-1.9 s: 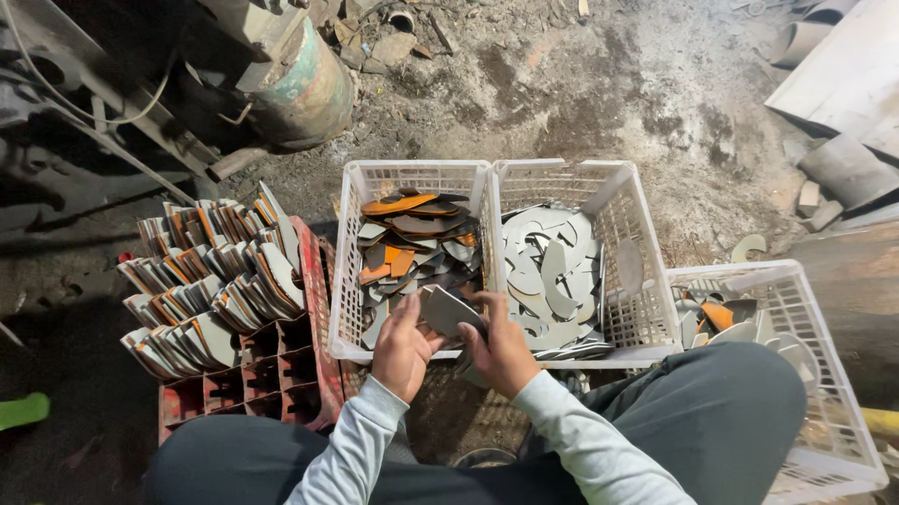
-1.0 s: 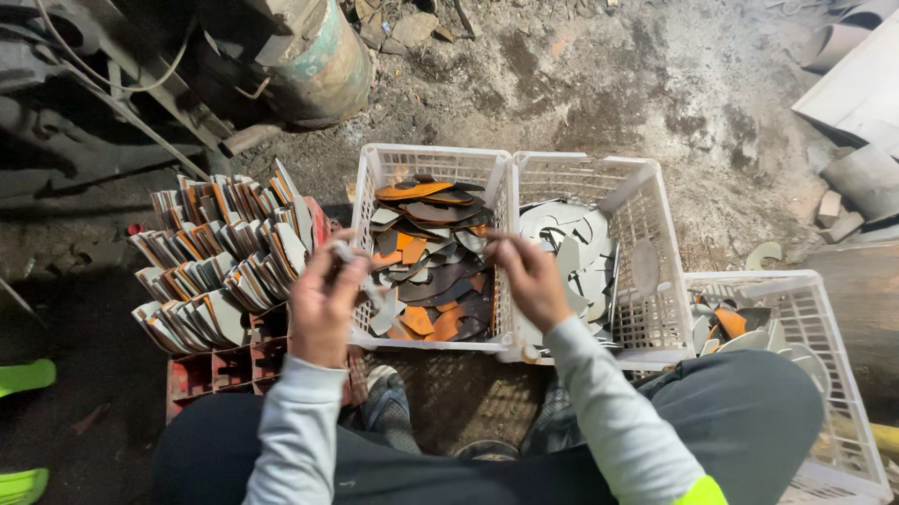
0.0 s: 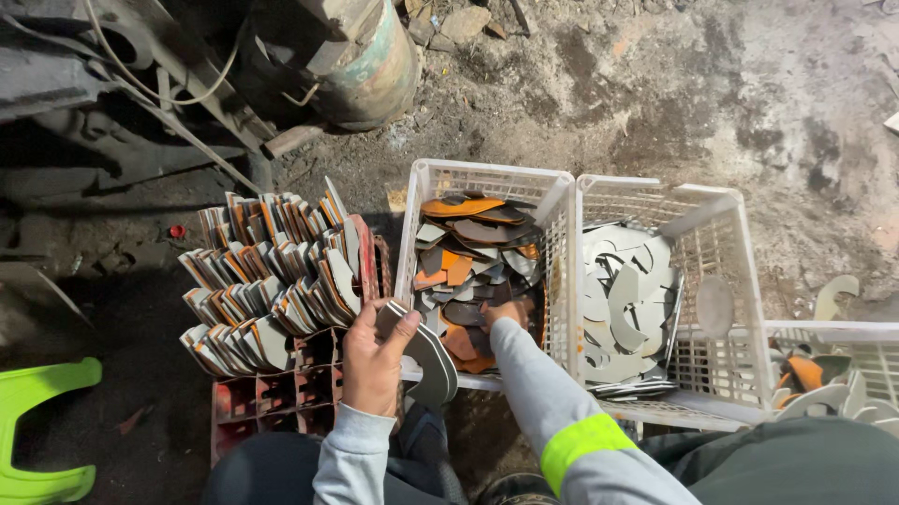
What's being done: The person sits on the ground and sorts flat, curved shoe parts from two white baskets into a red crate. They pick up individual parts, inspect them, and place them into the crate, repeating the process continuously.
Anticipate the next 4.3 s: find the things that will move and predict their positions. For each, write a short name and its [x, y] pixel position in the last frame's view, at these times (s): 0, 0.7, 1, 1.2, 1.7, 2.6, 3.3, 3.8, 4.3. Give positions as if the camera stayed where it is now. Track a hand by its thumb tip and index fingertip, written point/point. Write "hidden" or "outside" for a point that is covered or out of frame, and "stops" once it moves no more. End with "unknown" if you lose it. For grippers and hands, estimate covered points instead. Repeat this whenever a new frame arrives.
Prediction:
stack of gray curved shoe parts: [427, 356] [486, 383] [498, 362] [498, 355] [494, 390] [310, 333] [267, 301] [262, 297] [272, 306]
brown curved shoe part: [508, 309] [504, 334] [500, 349] hidden hidden hidden hidden hidden hidden
left hand: [415, 315]/[409, 307] [463, 323]/[467, 323] [470, 320]/[471, 301] [472, 325]/[472, 300] [456, 322]/[464, 306] [307, 317]/[288, 282] [268, 313]/[239, 274] [284, 315]/[241, 287] [285, 318]/[233, 286]
right hand: [483, 304]/[507, 310] [519, 350]/[510, 347] [516, 374]/[496, 339] [512, 379]/[497, 337] [496, 431]/[488, 365] [504, 406]/[508, 347] [508, 401]/[499, 371] [507, 403]/[500, 375] [550, 379]/[543, 353]

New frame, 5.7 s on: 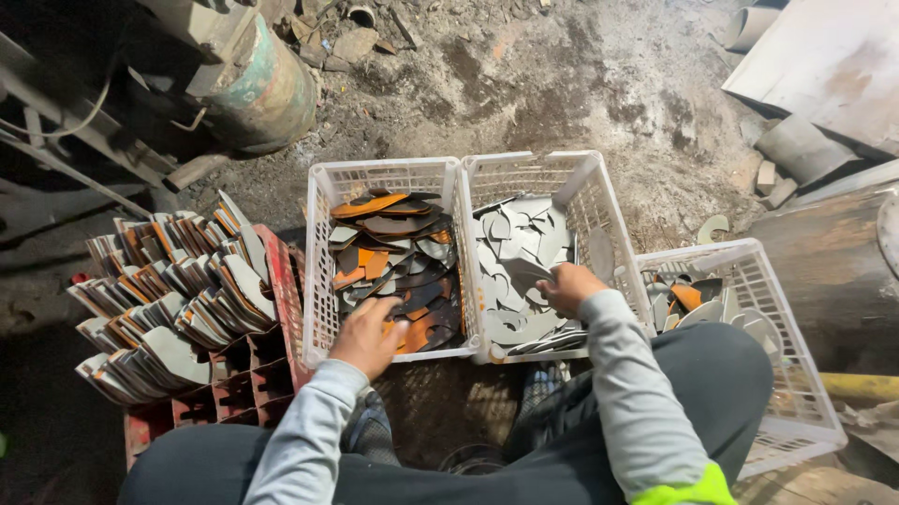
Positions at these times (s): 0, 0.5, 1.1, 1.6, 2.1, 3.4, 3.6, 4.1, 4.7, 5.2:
stack of gray curved shoe parts: [531, 275] [496, 298] [486, 277] [390, 316] [307, 320] [366, 312] [418, 309] [454, 310] [436, 293] [425, 299]
orange curved shoe part: hidden hidden hidden hidden hidden [410, 279] [434, 283] [469, 284] [443, 295] [428, 299]
left hand: [404, 325]/[397, 299] [440, 309]/[454, 308] [463, 338]/[447, 292] [366, 295]/[369, 269] [285, 285]/[283, 256] [351, 281]/[344, 268] [390, 278]/[383, 275] [424, 269]/[425, 261] [412, 270]/[419, 260] [401, 273]/[411, 258]
right hand: [535, 287]/[549, 294] [545, 267]/[534, 270] [499, 297]/[498, 272] [417, 353]/[399, 315] [385, 256]/[379, 248] [430, 295]/[434, 287] [462, 306]/[459, 300] [494, 311]/[487, 290] [459, 332]/[448, 295] [455, 347]/[441, 311]

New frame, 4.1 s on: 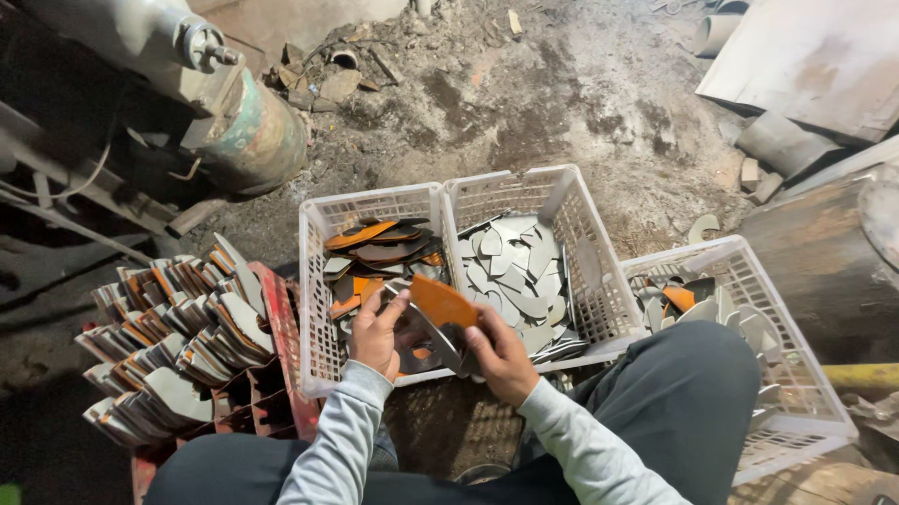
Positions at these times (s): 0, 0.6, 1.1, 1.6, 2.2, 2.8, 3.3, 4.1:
stack of gray curved shoe parts: [433, 331] [400, 315] [387, 322] [379, 335] [236, 344] [195, 366] [196, 361] [171, 385]
orange curved shoe part: [444, 304] [418, 317] [404, 322] hidden hidden hidden hidden hidden
left hand: [400, 293]/[402, 284] [388, 294]/[397, 284] [376, 298]/[387, 283] [382, 310]/[387, 285] [242, 348]/[228, 317] [192, 358]/[177, 330] [204, 375]/[191, 340] [212, 394]/[171, 368]
right hand: [469, 329]/[462, 309] [433, 352]/[420, 317] [431, 367]/[416, 333] [424, 390]/[407, 346] [420, 374]/[414, 322] [416, 380]/[405, 340] [412, 381]/[402, 344] [447, 357]/[439, 332]

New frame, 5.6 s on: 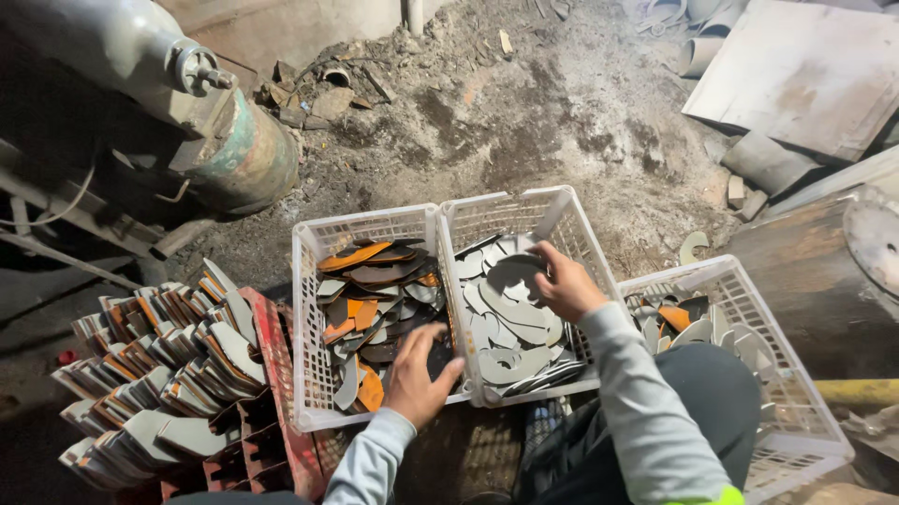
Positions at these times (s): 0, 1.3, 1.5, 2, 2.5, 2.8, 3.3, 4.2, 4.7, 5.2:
gray curved shoe part: [506, 276] [450, 319] [451, 318] [453, 356] [410, 345] [404, 354] [322, 354] [305, 358] [374, 366] [434, 383]
gray curved shoe part with dark back: hidden [480, 302] [487, 302] [465, 306] [417, 345] [408, 353] [325, 353] [309, 357] [379, 365] [438, 382]
dark brown curved shoe part: hidden hidden hidden hidden hidden hidden hidden [394, 348] [453, 348] [453, 353]
left hand: [459, 362]/[442, 329] [462, 365]/[439, 327] [456, 361]/[444, 324] [469, 378]/[448, 333] [397, 332]/[398, 313] [404, 343]/[400, 309] [317, 326]/[313, 292] [314, 339]/[297, 313] [353, 325]/[340, 320] [412, 347]/[417, 332]
right hand: [535, 276]/[529, 256] [487, 323]/[464, 326] [495, 317]/[469, 319] [483, 326]/[479, 330] [439, 377]/[432, 343] [427, 390]/[414, 350] [421, 267]/[411, 261] [395, 357]/[396, 342] [448, 346]/[454, 343] [458, 358]/[454, 349]

